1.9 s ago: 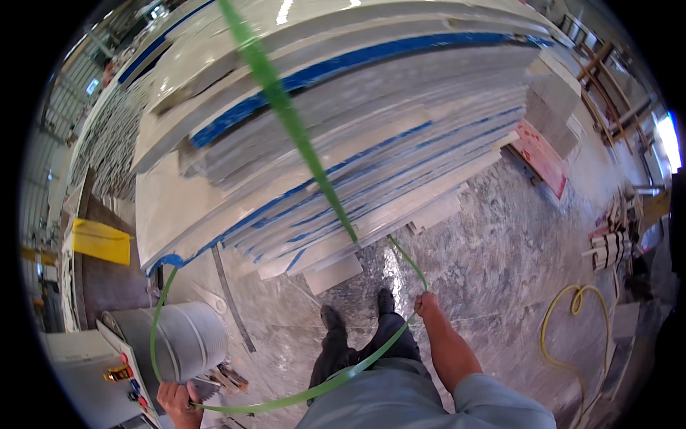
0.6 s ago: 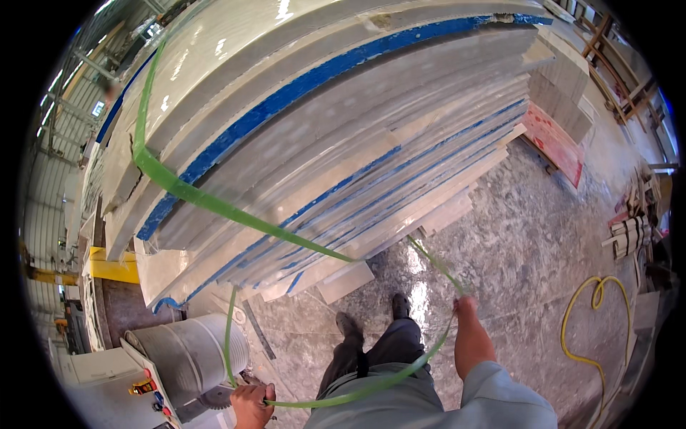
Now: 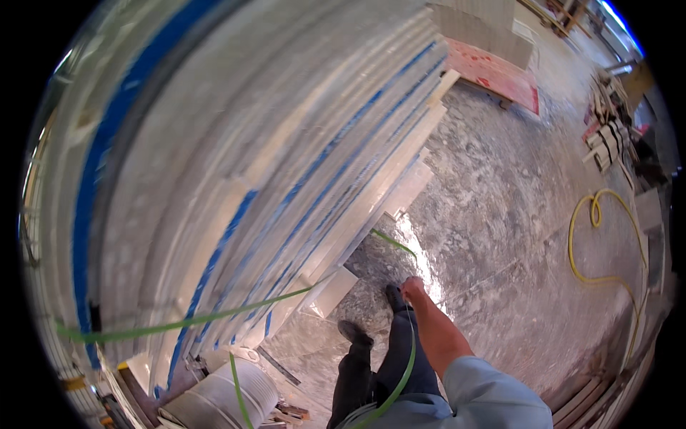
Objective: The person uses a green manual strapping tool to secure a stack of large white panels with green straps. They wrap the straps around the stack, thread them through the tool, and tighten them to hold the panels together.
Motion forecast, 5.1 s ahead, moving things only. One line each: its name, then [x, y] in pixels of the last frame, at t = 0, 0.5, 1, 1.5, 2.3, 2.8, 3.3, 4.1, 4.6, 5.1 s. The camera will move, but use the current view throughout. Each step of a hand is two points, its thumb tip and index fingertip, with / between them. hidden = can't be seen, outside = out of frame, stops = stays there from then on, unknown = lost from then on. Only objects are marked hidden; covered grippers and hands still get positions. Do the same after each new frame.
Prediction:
long green plastic strap: [403, 381] [410, 389] [402, 379] [314, 369] hidden [55, 258] [83, 219] [57, 161] [76, 126] [96, 79]
left hand: outside [297, 402]/[291, 412] [279, 410]/[276, 420] [227, 420]/[228, 428] [85, 376]/[92, 388] [87, 326]/[88, 331] [88, 297]/[88, 298] [62, 197]/[64, 200] [75, 156]/[76, 158] [95, 101]/[94, 104]
right hand: [406, 278]/[405, 282] [461, 294]/[456, 297] [478, 268]/[477, 271] [453, 191]/[448, 195] unknown

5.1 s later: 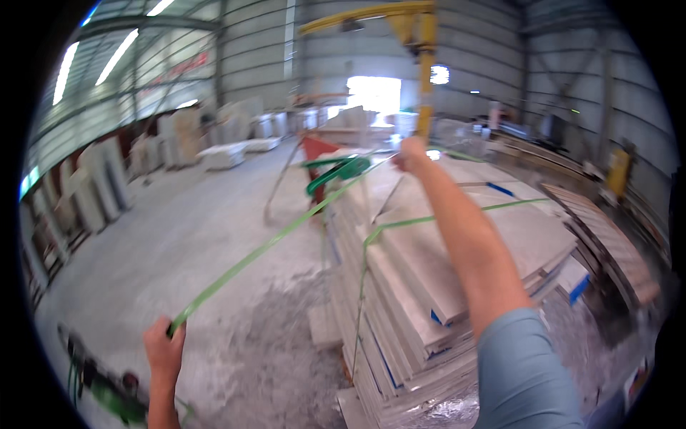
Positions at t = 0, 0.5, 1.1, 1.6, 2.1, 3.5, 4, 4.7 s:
long green plastic strap: [284, 233] [276, 198] [284, 221] [279, 215] [283, 174] [306, 166] [321, 201] [355, 217]
green manual strap tensioner: [341, 172] [341, 172] [341, 172] [341, 172] [341, 172] [323, 168] [304, 225] [302, 255]
left hand: [179, 323]/[168, 332] [192, 245]/[187, 253] [238, 232]/[239, 235] [235, 231]/[235, 238] [239, 219]/[239, 227] [300, 175]/[297, 181] [266, 233]/[264, 241] [269, 265]/[271, 269]
right hand: [402, 141]/[397, 144] [388, 142]/[384, 141] [391, 128]/[389, 129] [397, 131]/[395, 134] [337, 122]/[333, 125] [329, 166]/[328, 177] [293, 231]/[297, 238] [283, 260]/[289, 265]

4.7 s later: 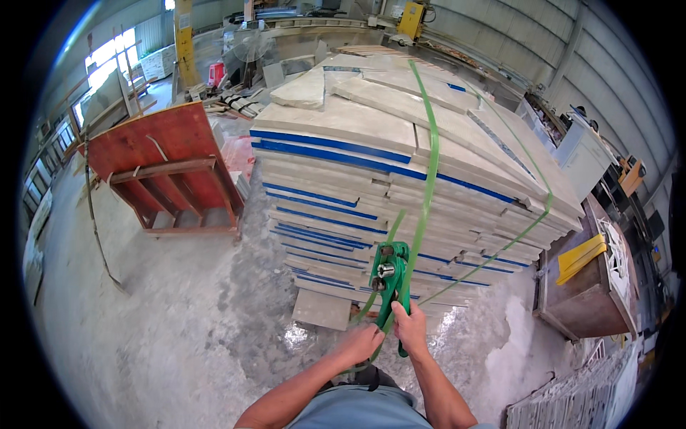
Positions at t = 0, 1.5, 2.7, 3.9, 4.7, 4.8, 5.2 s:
long green plastic strap: [431, 182] [418, 199] [431, 217] [437, 210] [442, 211] stops
green manual strap tensioner: [392, 277] [415, 271] [389, 291] [394, 277] stops
left hand: [383, 330]/[379, 331] [380, 274]/[380, 284] [364, 294]/[362, 298] [376, 290]/[371, 290] [381, 290]/[375, 290] stops
right hand: [396, 305]/[394, 302] [412, 270]/[415, 270] [385, 294]/[386, 291] [388, 279]/[390, 280] [390, 280]/[392, 279] stops

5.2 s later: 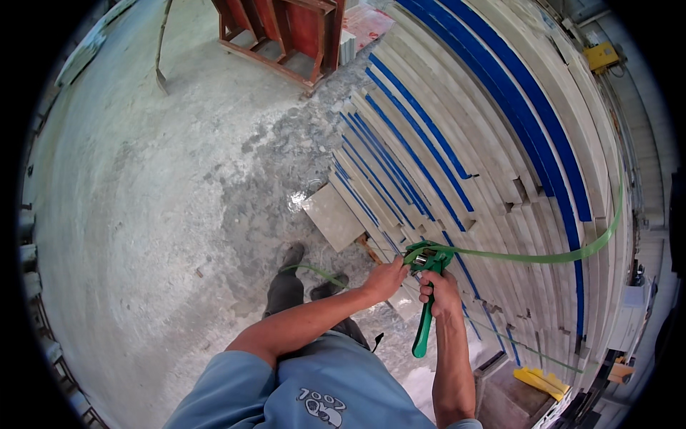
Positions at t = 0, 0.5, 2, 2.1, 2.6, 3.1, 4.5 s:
long green plastic strap: [527, 258] [531, 259] [531, 254] [532, 249] [534, 245] [536, 243] [522, 269]
green manual strap tensioner: [431, 268] [428, 267] [425, 271] [427, 270] [426, 268] [426, 264] [422, 281]
left hand: [406, 269]/[400, 264] [406, 269]/[399, 264] [406, 270]/[398, 265] [405, 270]/[396, 266] [403, 271]/[395, 273] [408, 266]/[399, 270] [397, 279]/[393, 279]
right hand: [425, 274]/[427, 272] [426, 274]/[428, 271] [419, 277]/[424, 276] [420, 279]/[424, 274] [421, 278]/[425, 273] [419, 272]/[423, 268] [414, 287]/[420, 284]

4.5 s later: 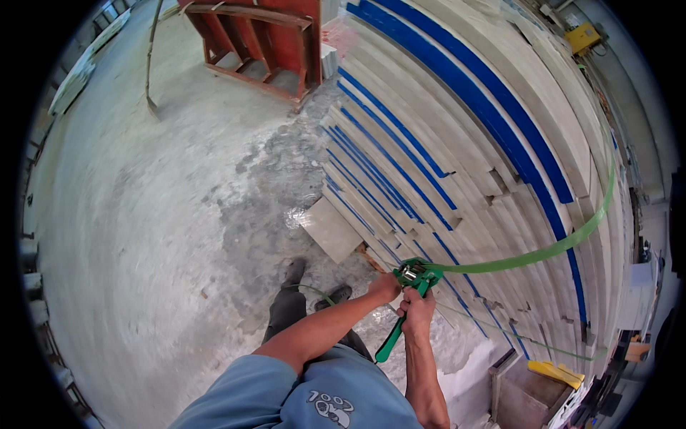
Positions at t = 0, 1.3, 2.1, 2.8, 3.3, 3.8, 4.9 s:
long green plastic strap: [520, 261] [531, 261] [490, 211] [528, 222] [528, 211] [528, 219] [508, 221]
green manual strap tensioner: [416, 283] [415, 275] [412, 278] [435, 284] [427, 257] [430, 264] [423, 260]
left hand: [395, 284]/[392, 285] [393, 278]/[390, 273] [438, 263]/[433, 247] [449, 260]/[441, 251] [451, 252]/[441, 245] [450, 253]/[441, 241] [453, 246]/[443, 244]
right hand: [409, 290]/[415, 286] [405, 287]/[411, 282] [388, 288]/[391, 283] [395, 329]/[393, 337] [384, 277]/[386, 278] [386, 296]/[382, 297] [379, 269]/[379, 271]

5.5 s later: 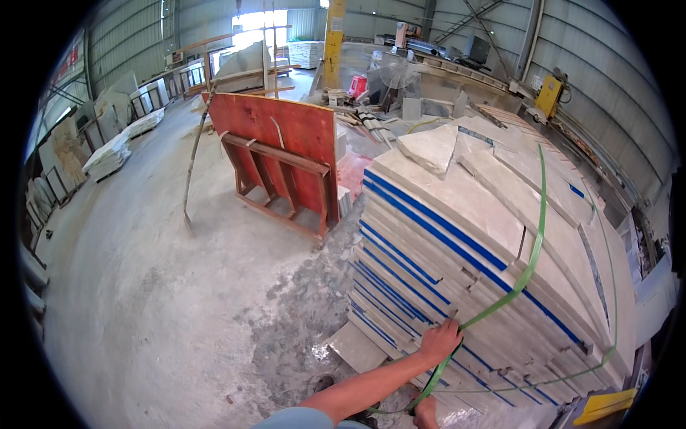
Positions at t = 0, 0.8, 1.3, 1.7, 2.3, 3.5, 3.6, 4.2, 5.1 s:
green manual strap tensioner: [444, 363] [448, 360] [450, 359] [452, 352] [445, 351] [441, 348] [441, 348] [441, 348] hidden
left hand: [459, 332]/[452, 328] [460, 332]/[453, 329] [457, 330]/[451, 327] [459, 330]/[451, 329] [456, 328]/[447, 329] [446, 335]/[445, 322] [445, 334]/[445, 322] [338, 388]/[335, 390] outside
right hand: [412, 395]/[411, 395] [413, 396]/[415, 398] [419, 362]/[419, 368] [418, 377]/[418, 385] [402, 376]/[399, 382] [414, 428]/outside outside [419, 424]/[416, 426] [385, 367]/[390, 369]

